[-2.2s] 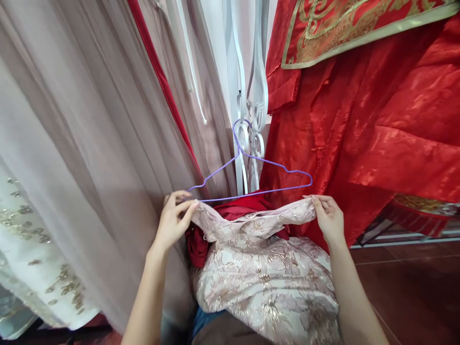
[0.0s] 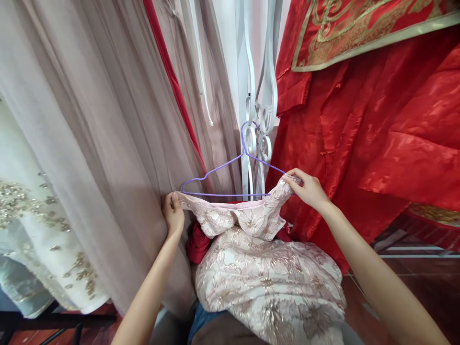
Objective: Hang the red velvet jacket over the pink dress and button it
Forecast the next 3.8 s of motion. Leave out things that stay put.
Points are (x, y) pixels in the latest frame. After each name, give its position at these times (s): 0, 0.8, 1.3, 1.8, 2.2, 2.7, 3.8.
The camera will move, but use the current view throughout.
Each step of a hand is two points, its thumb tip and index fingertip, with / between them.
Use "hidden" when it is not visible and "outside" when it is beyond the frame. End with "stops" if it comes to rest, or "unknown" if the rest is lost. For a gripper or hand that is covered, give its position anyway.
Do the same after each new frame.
red velvet jacket: (198, 245) (198, 245) (243, 206) (244, 194) (247, 188) (248, 181) (247, 181)
left hand: (174, 194)/(178, 196) (195, 174)/(200, 178) (221, 207)/(224, 199) (216, 181)/(217, 178) (217, 181)/(224, 177) (233, 167)/(236, 163) (213, 182)/(212, 180)
right hand: (284, 179)/(284, 179) (301, 169)/(293, 184) unknown

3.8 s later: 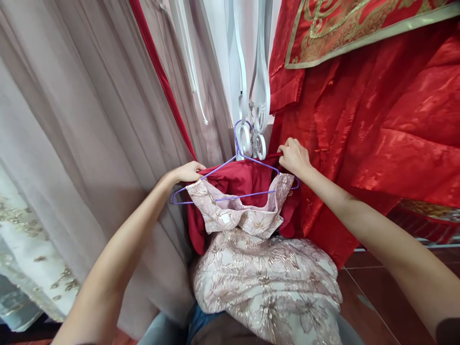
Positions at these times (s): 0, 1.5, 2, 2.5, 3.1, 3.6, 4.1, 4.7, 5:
red velvet jacket: (241, 182) (242, 194) (240, 192) (240, 197) (239, 195) (239, 196) (240, 199) stops
left hand: (208, 183)/(207, 180) (224, 202)/(226, 198) (231, 207)/(225, 202) (238, 199)/(235, 192) (238, 204)/(232, 197) (236, 206)/(236, 203) (242, 207)/(240, 205) (241, 207)/(240, 210) (241, 207)/(241, 210)
right hand: (282, 154)/(277, 154) (262, 211)/(258, 217) (254, 216)/(257, 199) (244, 202)/(246, 201) (248, 201)/(248, 201) (246, 206)/(245, 205) (248, 205)/(244, 203) stops

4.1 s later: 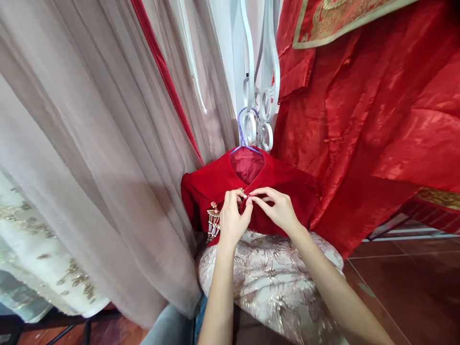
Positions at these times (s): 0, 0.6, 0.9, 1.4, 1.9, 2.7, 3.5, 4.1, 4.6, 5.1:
left hand: (247, 200)/(245, 199) (246, 201)/(245, 204) (246, 201)/(246, 204) (246, 199)/(243, 203) (244, 196)/(242, 196) (245, 196)/(242, 201) (242, 202)/(243, 202) (225, 220)/(241, 217) (248, 232)/(244, 226) (220, 217)/(216, 217)
right hand: (254, 198)/(249, 196) (253, 196)/(249, 193) (252, 197)/(247, 194) (252, 197)/(248, 194) (251, 195)/(247, 192) (252, 194)/(252, 191) (242, 221)/(252, 212) (244, 235)/(243, 233) (249, 231)/(251, 226) (247, 234)/(245, 233)

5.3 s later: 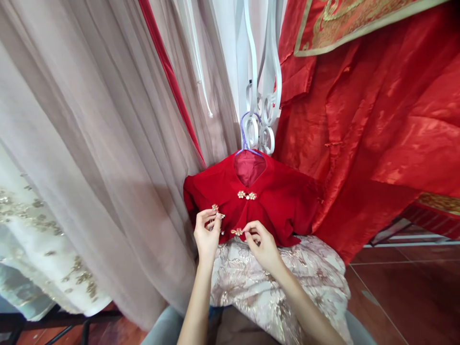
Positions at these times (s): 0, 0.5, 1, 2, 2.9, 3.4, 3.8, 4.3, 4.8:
left hand: (220, 215)/(213, 213) (217, 212)/(214, 210) (221, 215)/(217, 210) (224, 215)/(222, 212) (211, 228)/(210, 229) (227, 237)/(224, 236) (227, 238)/(222, 232) (225, 236)/(222, 235) (222, 238)/(224, 238)
right hand: (246, 232)/(244, 233) (230, 219)/(223, 215) (230, 217)/(223, 214) (225, 212)/(221, 203) (243, 225)/(238, 222) (242, 245)/(239, 233) (242, 240)/(242, 227) (239, 238)/(236, 234) (234, 236)/(229, 221)

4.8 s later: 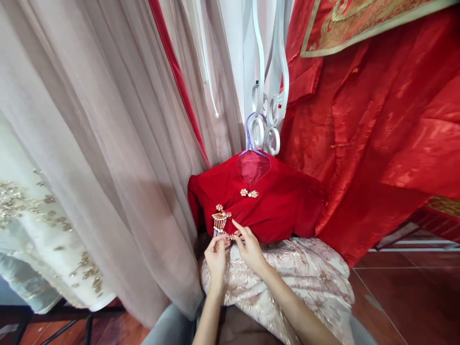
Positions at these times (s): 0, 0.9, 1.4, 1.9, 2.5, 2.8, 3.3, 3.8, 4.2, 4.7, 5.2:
left hand: (225, 237)/(226, 237) (231, 240)/(229, 236) (232, 239)/(229, 233) (231, 238)/(231, 234) (231, 235)/(231, 233) (231, 232)/(232, 234) (193, 235)/(195, 234) (229, 239)/(230, 233) (231, 237)/(232, 234) (233, 235)/(231, 237) (234, 236)/(231, 238)
right hand: (237, 236)/(232, 220) (235, 236)/(231, 218) (236, 234)/(231, 217) (237, 233)/(231, 218) (234, 236)/(231, 219) (236, 234)/(232, 218) (273, 226)/(276, 220) (242, 242)/(239, 235) (239, 235)/(239, 234) stops

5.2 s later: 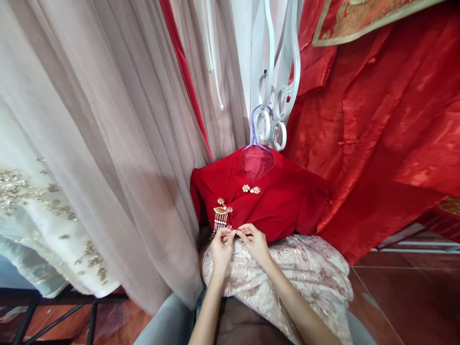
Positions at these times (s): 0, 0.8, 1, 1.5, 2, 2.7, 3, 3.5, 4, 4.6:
red velvet jacket: (255, 195) (255, 195) (254, 194) (255, 195) (256, 195) (255, 183) (255, 175) (248, 176) (254, 187) (257, 187)
pink brocade dress: (277, 274) (277, 274) (277, 274) (277, 274) (277, 274) (277, 274) (277, 274) (267, 255) (270, 258) (274, 261)
left hand: (235, 231)/(233, 233) (227, 206)/(226, 203) (230, 207)/(227, 203) (249, 197)/(250, 188) (252, 187)/(254, 190) (219, 195)/(213, 182) (205, 191)/(194, 176) unknown
right hand: (238, 232)/(239, 231) (247, 239)/(247, 236) (247, 241)/(246, 238) (251, 246)/(251, 244) (253, 247)/(252, 244) (246, 212)/(272, 197) (285, 195)/(303, 184) (295, 179)/(300, 182) (307, 173)/(304, 173) (303, 168)/(301, 169)

